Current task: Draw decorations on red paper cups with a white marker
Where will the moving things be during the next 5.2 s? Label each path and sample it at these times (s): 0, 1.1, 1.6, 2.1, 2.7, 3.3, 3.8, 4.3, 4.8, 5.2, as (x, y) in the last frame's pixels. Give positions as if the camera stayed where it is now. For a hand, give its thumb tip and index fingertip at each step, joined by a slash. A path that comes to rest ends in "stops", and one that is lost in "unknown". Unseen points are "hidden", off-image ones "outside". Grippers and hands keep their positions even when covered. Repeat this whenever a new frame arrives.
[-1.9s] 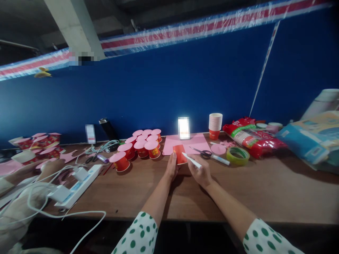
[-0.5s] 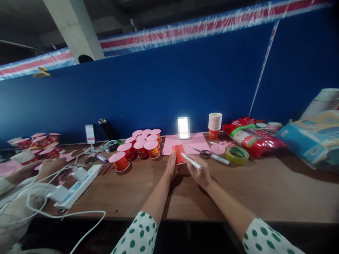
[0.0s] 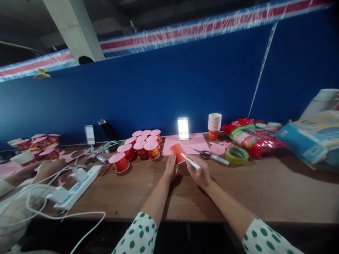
right hand: (189, 162)/(185, 157) (188, 162)/(184, 157) (187, 162)/(184, 157) (189, 161)/(185, 157) (188, 162)/(184, 158) (188, 162)/(183, 158) (187, 162)/(183, 158) (191, 158)/(188, 152) (190, 160)/(187, 155) (193, 158)/(190, 152)

